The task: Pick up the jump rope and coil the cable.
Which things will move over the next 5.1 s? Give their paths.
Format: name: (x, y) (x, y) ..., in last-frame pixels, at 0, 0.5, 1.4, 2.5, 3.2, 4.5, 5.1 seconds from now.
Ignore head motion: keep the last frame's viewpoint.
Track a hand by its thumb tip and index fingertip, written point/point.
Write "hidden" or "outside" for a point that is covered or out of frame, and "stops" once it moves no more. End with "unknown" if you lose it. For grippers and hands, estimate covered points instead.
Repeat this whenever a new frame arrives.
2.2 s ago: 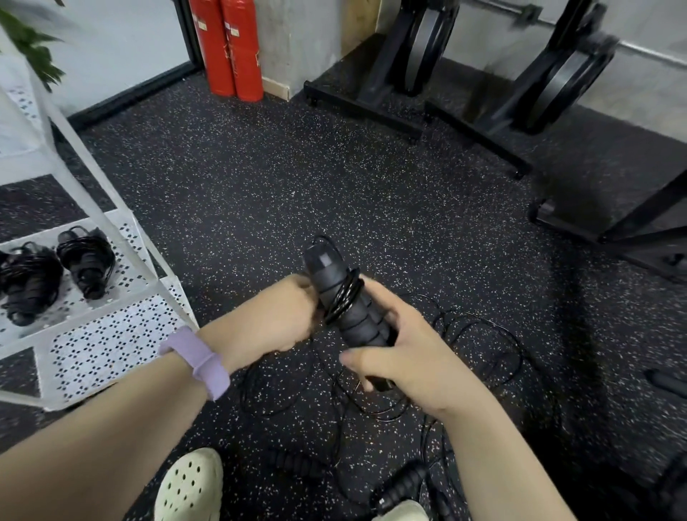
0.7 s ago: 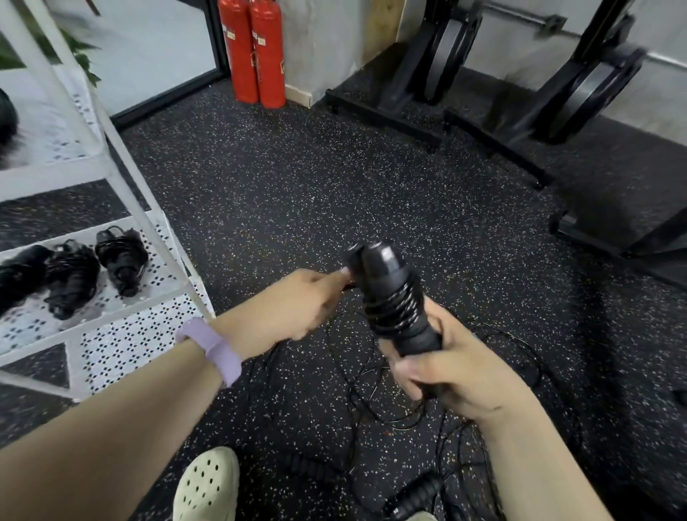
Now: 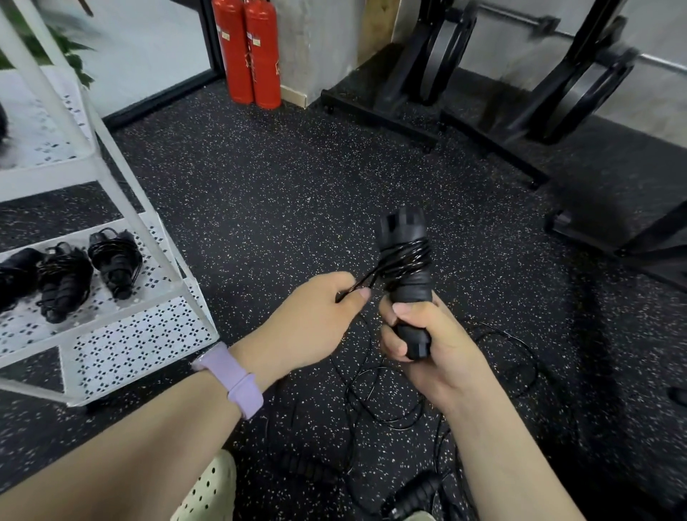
black jump rope with foam handles: (406, 275) (401, 277) (316, 384) (371, 302) (365, 301) (376, 409) (444, 291)
left hand: (366, 285)/(342, 312) (347, 289)/(332, 315) (356, 327)/(299, 341) (338, 287)/(351, 309) (365, 269)/(326, 314) (387, 418)/(357, 391) (390, 283)/(360, 318)
right hand: (391, 310)/(392, 295) (370, 314)/(390, 265) (344, 432)/(302, 356) (352, 358)/(355, 274) (346, 339)/(402, 250) (379, 454)/(350, 399) (435, 324)/(402, 302)

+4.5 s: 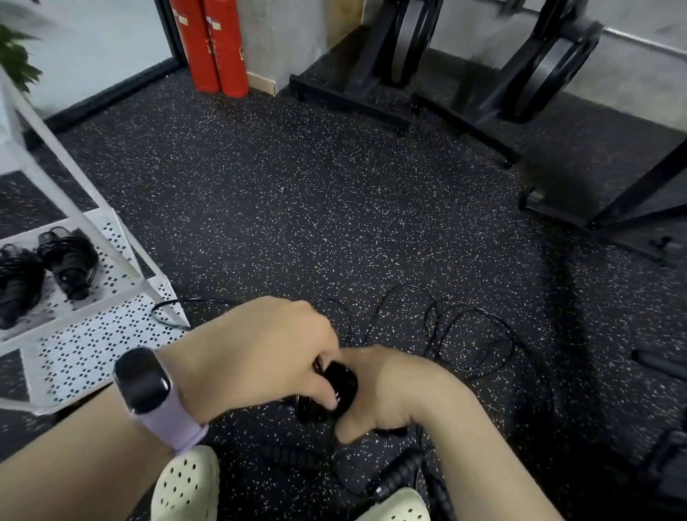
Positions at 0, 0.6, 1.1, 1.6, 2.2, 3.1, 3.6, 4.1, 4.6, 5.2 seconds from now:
black jump rope with foam handles: (335, 390) (394, 266) (367, 270) (384, 266) (384, 262) (362, 271) (359, 262) (363, 288) (380, 272) (413, 270)
left hand: (343, 398)/(313, 374) (342, 262)/(311, 299) (317, 283)/(316, 307) (378, 309)/(362, 325) (323, 286)/(311, 301) (331, 295)/(354, 266) (380, 356)/(397, 313) (359, 341)/(365, 294) (313, 252)/(299, 245) (346, 290)/(332, 238)
right hand: (340, 434)/(312, 383) (377, 298)/(354, 281) (353, 289)/(353, 285) (360, 258)/(360, 272) (383, 240)/(352, 264) (342, 267)/(341, 275) (361, 286)/(359, 304) (324, 308)/(330, 284) (371, 297)/(338, 267) (409, 263)/(365, 243)

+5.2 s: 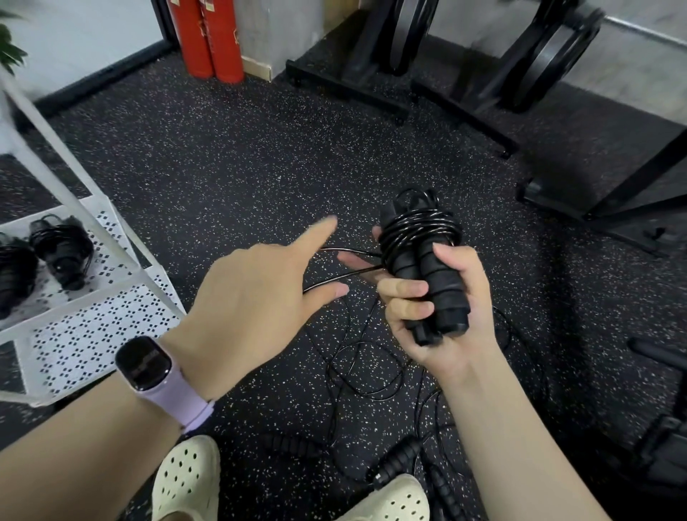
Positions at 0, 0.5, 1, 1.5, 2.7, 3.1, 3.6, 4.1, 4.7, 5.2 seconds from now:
black jump rope with foam handles: (422, 258) (456, 256) (386, 258) (350, 257) (386, 269) (364, 271) (358, 285) (365, 265) (362, 273) (364, 277)
left hand: (354, 279)/(339, 225) (361, 272)/(312, 320) (382, 308)/(374, 328) (370, 355)/(376, 297) (389, 293)/(382, 272) (302, 242)/(333, 240) (342, 279)/(352, 287) (271, 236)/(285, 238) (348, 280)/(350, 291) (384, 324)/(353, 292)
right hand: (420, 251)/(372, 231) (459, 245)/(402, 228) (357, 256)/(368, 246) (343, 266)/(344, 243) (381, 244)/(349, 248) (364, 253)/(336, 248) (352, 262)/(332, 269) (371, 242)/(330, 241) (349, 255)/(329, 258) (356, 254)/(334, 267)

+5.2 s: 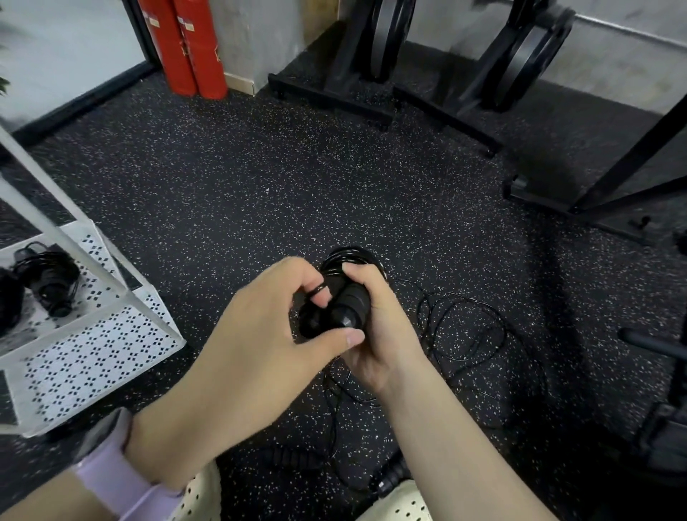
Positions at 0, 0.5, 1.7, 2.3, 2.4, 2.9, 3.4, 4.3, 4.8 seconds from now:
black jump rope with foam handles: (343, 288) (338, 293) (353, 296) (333, 296) (333, 296) (326, 285) (294, 271) (101, 290) (29, 322)
left hand: (362, 334)/(329, 304) (327, 333)/(330, 297) (316, 294)/(327, 280) (315, 289)/(330, 272) (316, 288)/(329, 270) (309, 280)/(313, 260) (262, 253)/(267, 258) (55, 283)/(104, 284) outside
right hand: (335, 265)/(316, 278) (334, 267)/(307, 274) (346, 269)/(332, 279) (323, 274)/(314, 274) (321, 275)/(310, 276) (307, 261)/(304, 260) (299, 230)/(286, 242) (79, 239)/(102, 259) (15, 287)/(31, 304)

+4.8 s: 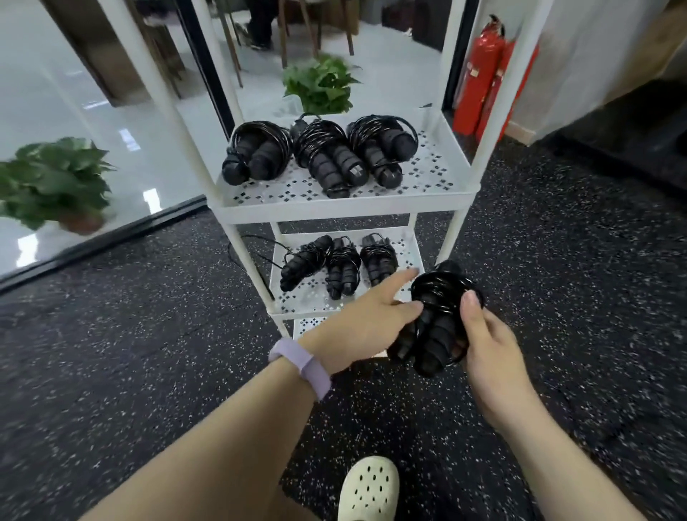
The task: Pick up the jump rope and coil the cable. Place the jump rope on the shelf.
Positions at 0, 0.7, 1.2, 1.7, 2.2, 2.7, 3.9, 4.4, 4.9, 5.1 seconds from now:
black jump rope with foam handles: (438, 316) (355, 369) (390, 323) stops
black jump rope with foam handles: outside outside outside outside outside outside (544, 504) outside outside (685, 499)
left hand: (418, 298)/(417, 268) (347, 370)/(338, 352) (382, 325)/(376, 310) (388, 322)/(383, 304) (382, 333)/(369, 310) (441, 394)/(424, 400) outside/(544, 514) outside outside outside
right hand: (468, 294)/(437, 301) (376, 348)/(363, 363) (423, 359)/(415, 360) (432, 371)/(424, 375) (438, 379)/(431, 383) (559, 450)/(554, 454) outside outside outside outside

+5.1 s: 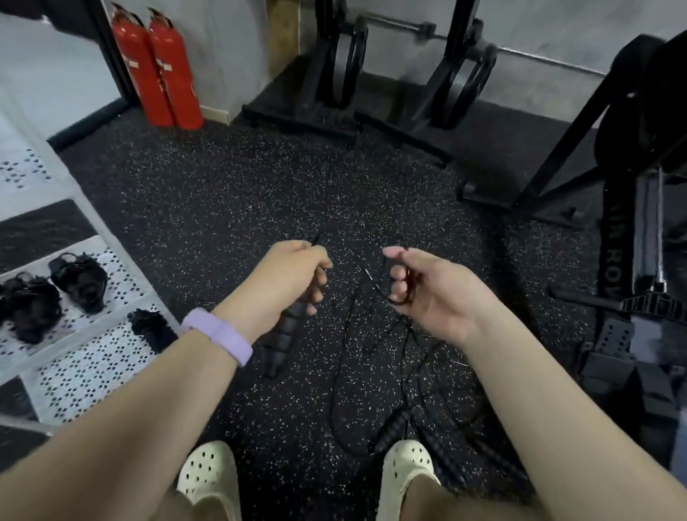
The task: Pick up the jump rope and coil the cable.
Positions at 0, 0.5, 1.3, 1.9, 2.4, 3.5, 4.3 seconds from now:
black jump rope with foam handles: (295, 312) (337, 306) (359, 291) (358, 259) (364, 288) (320, 286) (328, 270)
left hand: (325, 264)/(329, 267) (351, 236)/(365, 244) (368, 268)/(364, 256) (371, 242)/(385, 238) (380, 288)/(402, 253) (322, 211)/(327, 235) (370, 205)/(372, 241)
right hand: (401, 257)/(381, 254) (361, 306)/(346, 317) (437, 242)/(424, 242) (418, 261)/(403, 280) (420, 256)/(407, 256) (473, 223)/(451, 208) (431, 302)/(435, 256)

